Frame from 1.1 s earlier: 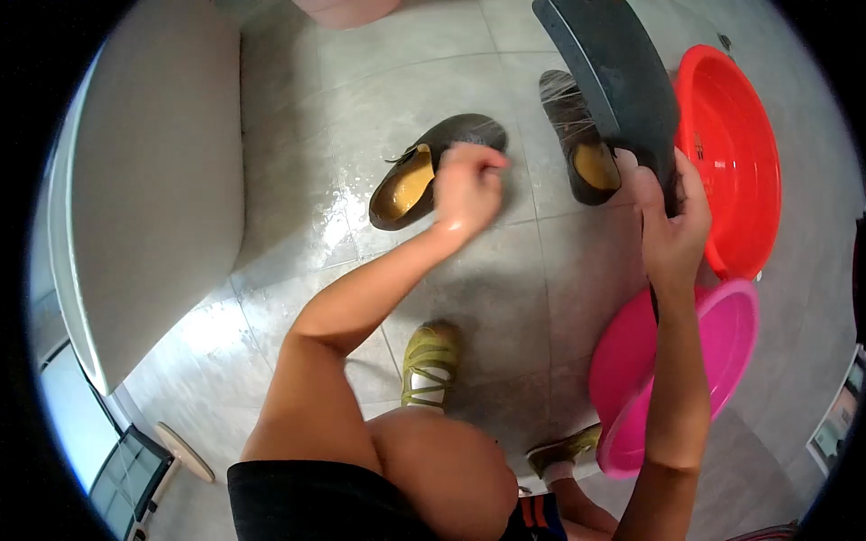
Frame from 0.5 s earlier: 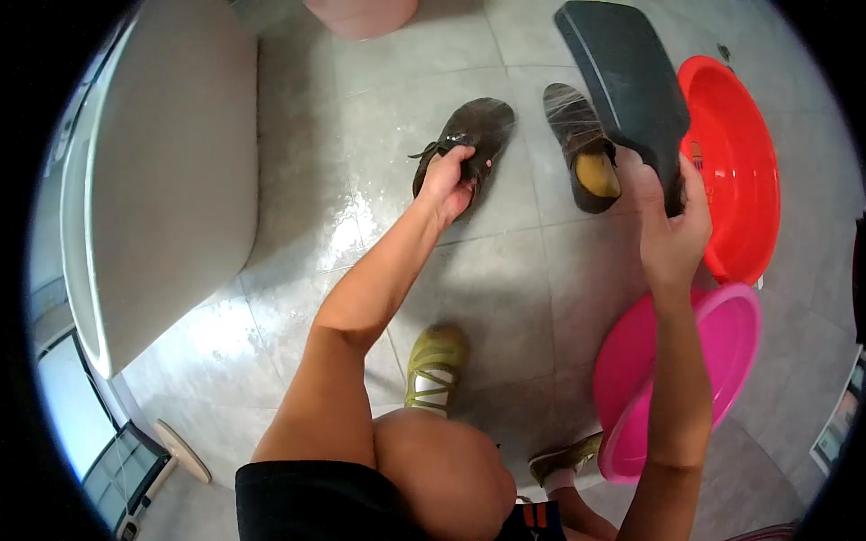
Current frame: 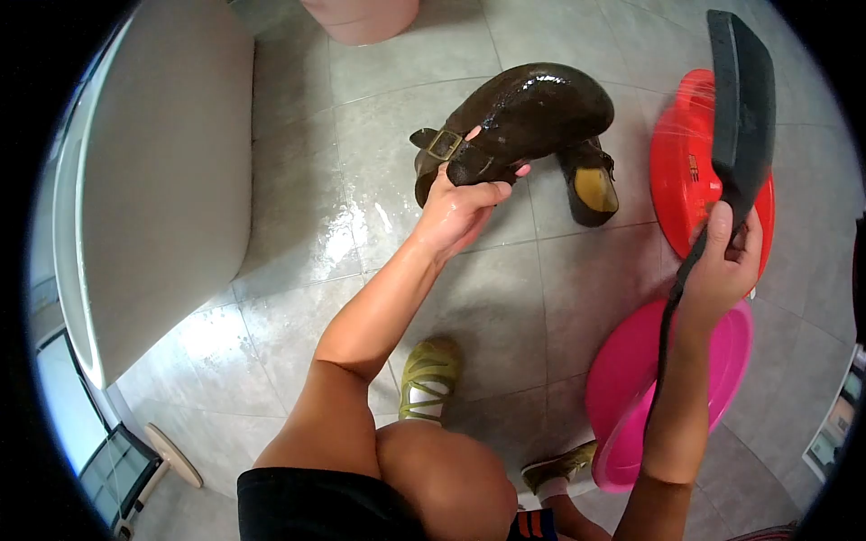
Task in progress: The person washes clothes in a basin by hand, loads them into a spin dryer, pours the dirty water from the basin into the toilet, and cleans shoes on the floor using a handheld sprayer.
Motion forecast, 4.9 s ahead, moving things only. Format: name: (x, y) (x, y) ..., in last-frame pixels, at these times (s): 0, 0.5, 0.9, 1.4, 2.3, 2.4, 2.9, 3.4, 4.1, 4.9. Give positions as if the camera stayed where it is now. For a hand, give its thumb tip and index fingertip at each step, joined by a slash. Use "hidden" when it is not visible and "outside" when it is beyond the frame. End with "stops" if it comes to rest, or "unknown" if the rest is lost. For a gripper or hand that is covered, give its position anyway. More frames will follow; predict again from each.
black handheld shower sprayer: (743, 122) (735, 121) (636, 108) (628, 108) (643, 105) (646, 105) (634, 108) (627, 112) (651, 111) (696, 99)
dark brown buckled clog: (511, 122) (517, 112) (481, 146) (459, 159) (518, 162) (530, 154) (491, 144) (471, 164) (494, 146) (456, 117)
left hand: (506, 191)/(505, 123) (451, 107)/(496, 99) (527, 167)/(495, 170) (516, 158)/(500, 132) (575, 110)/(533, 110) (586, 114)/(540, 111) (538, 193)/(531, 192) (501, 236)/(457, 220) (481, 115)/(475, 126) (468, 163)/(477, 145)
right hand: (722, 202)/(733, 192) (714, 205)/(728, 189) (650, 189)/(663, 168) (644, 182)/(658, 168) (654, 186)/(669, 168) (657, 184)/(672, 168) (647, 180)/(661, 167) (643, 181)/(658, 166) (655, 182)/(666, 166) (696, 151)/(706, 155)

